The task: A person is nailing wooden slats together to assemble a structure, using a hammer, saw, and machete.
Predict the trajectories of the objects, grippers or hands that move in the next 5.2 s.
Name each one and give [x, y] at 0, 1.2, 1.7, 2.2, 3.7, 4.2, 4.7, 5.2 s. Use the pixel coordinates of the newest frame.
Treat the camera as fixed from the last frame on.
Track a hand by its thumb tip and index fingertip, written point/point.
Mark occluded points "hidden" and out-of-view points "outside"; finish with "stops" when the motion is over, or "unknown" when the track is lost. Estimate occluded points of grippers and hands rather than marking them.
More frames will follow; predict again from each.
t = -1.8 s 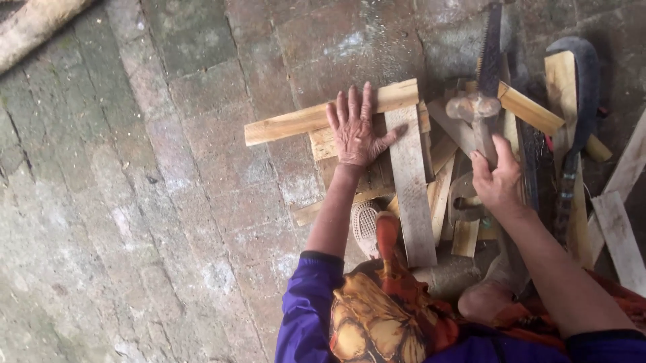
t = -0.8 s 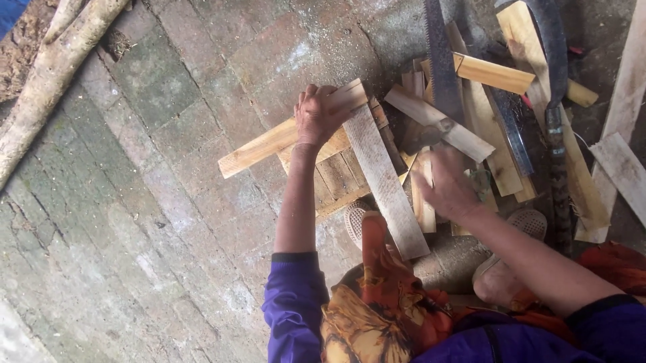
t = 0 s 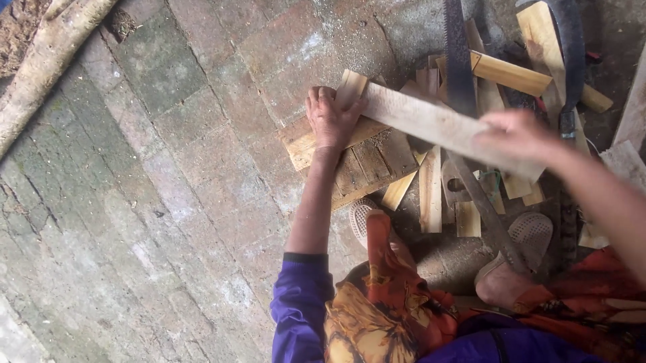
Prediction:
long yellow wooden slat: [331, 136] [321, 141] [319, 145] [321, 147] [324, 145] [322, 147] stops
wide pale wooden slat: [449, 129] [418, 183] [413, 189] [417, 196] stops
small metal nail: hidden hidden hidden hidden hidden [430, 115] [392, 101] [396, 104]
left hand: [365, 100]/[339, 95] [392, 126]/[361, 96] [389, 128]/[364, 102] [390, 125]/[363, 101] [391, 123]/[366, 99] [375, 124]/[367, 108] [371, 122]/[363, 103] [380, 123]/[374, 101]
right hand: [481, 143]/[475, 134] [435, 213]/[432, 205] [437, 205]/[437, 205] [487, 135]/[498, 123] [540, 114]/[541, 111] [440, 117]/[432, 117] [402, 102]/[395, 103] [407, 105]/[402, 106]

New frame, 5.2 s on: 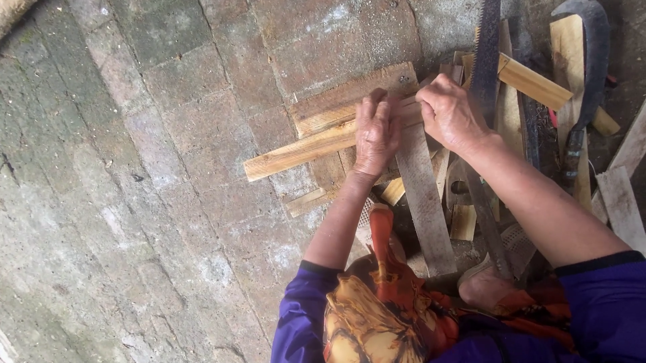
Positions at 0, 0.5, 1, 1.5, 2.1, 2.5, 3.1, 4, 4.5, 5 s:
left hand: [398, 120]/[397, 96] [409, 114]/[406, 101] [417, 108]/[414, 101] [415, 108]/[414, 100] [417, 104]/[413, 99] [415, 106]/[413, 98] [417, 107]/[410, 93] [416, 103]/[415, 98] stops
right hand: [426, 104]/[422, 104] [428, 103]/[420, 94] [421, 102]/[414, 97] [422, 101]/[415, 96] [430, 95]/[425, 88] [417, 99]/[417, 96] [419, 97]/[418, 99] [428, 104]/[424, 99] [417, 97]/[419, 98] [419, 98]/[419, 101]

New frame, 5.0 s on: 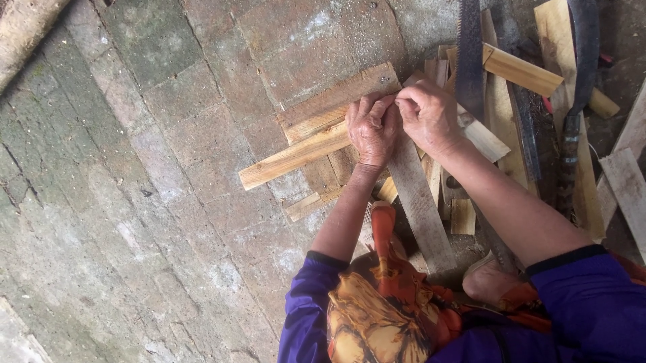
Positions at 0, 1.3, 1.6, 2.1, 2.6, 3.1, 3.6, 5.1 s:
hammer with wooden handle: [476, 202] [474, 190] [485, 184] [456, 164] [442, 162] [444, 157] [448, 160] [442, 150]
left hand: [396, 104]/[394, 102] [398, 105]/[393, 103] [397, 106]/[393, 105] [400, 107]/[396, 107] [400, 110]/[395, 109] [402, 109]/[397, 109] [407, 123]/[391, 96] [402, 127]/[390, 104]
right hand: [400, 98]/[401, 101] [456, 189]/[476, 183] [480, 189]/[490, 178] [449, 165]/[460, 143] [445, 161]/[452, 131] [442, 161]/[453, 130] [448, 163]/[459, 134] [452, 154]/[454, 125]

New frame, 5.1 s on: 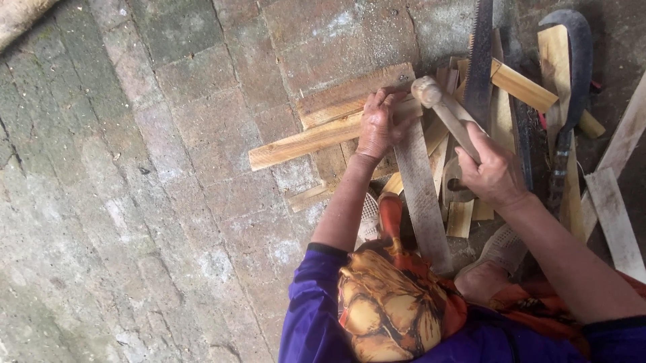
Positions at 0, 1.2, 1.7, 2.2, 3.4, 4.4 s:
hammer with wooden handle: [462, 137] [455, 141] [459, 141] [465, 145] [470, 155] [465, 144]
left hand: [413, 123]/[404, 99] [411, 123]/[405, 95] [413, 123]/[404, 96] [410, 124]/[403, 96] [402, 115]/[405, 95] [415, 124]/[407, 96]
right hand: [459, 151]/[464, 123] [455, 154]/[455, 127] [450, 154]/[456, 125] [455, 155]/[463, 125] [474, 157]/[461, 134] [457, 152]/[464, 124]

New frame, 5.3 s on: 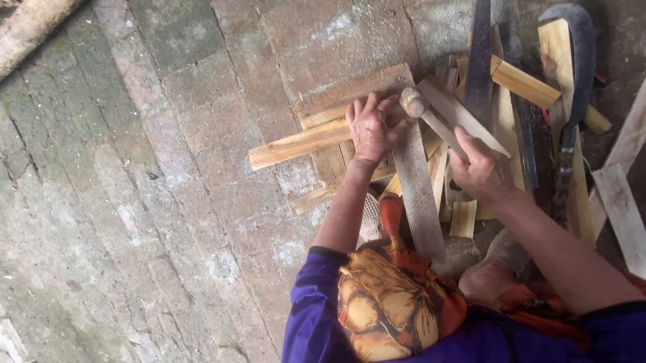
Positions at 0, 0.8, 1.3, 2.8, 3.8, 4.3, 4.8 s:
hammer with wooden handle: [454, 143] [466, 145] [449, 158] [457, 140] [480, 147] stops
left hand: [408, 124]/[401, 97] [407, 124]/[401, 96] [408, 125]/[401, 96] [410, 123]/[392, 95] [391, 116]/[391, 94] [398, 119]/[395, 95] [396, 118]/[393, 96]
right hand: [451, 152]/[454, 128] [454, 158]/[467, 129] [437, 166]/[446, 139] [463, 147]/[462, 127] [465, 152]/[449, 129] [469, 138]/[448, 125] [468, 138]/[449, 125]

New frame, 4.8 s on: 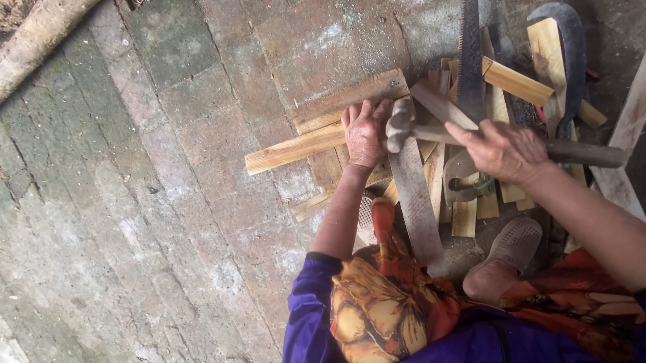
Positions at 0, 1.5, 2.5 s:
hammer with wooden handle: [479, 141] [464, 131] [465, 128]
left hand: [392, 122]/[388, 100] [405, 126]/[387, 98] [406, 125]/[389, 97]
right hand: [466, 137]/[445, 126] [467, 136]/[466, 118] [464, 139]/[464, 128]

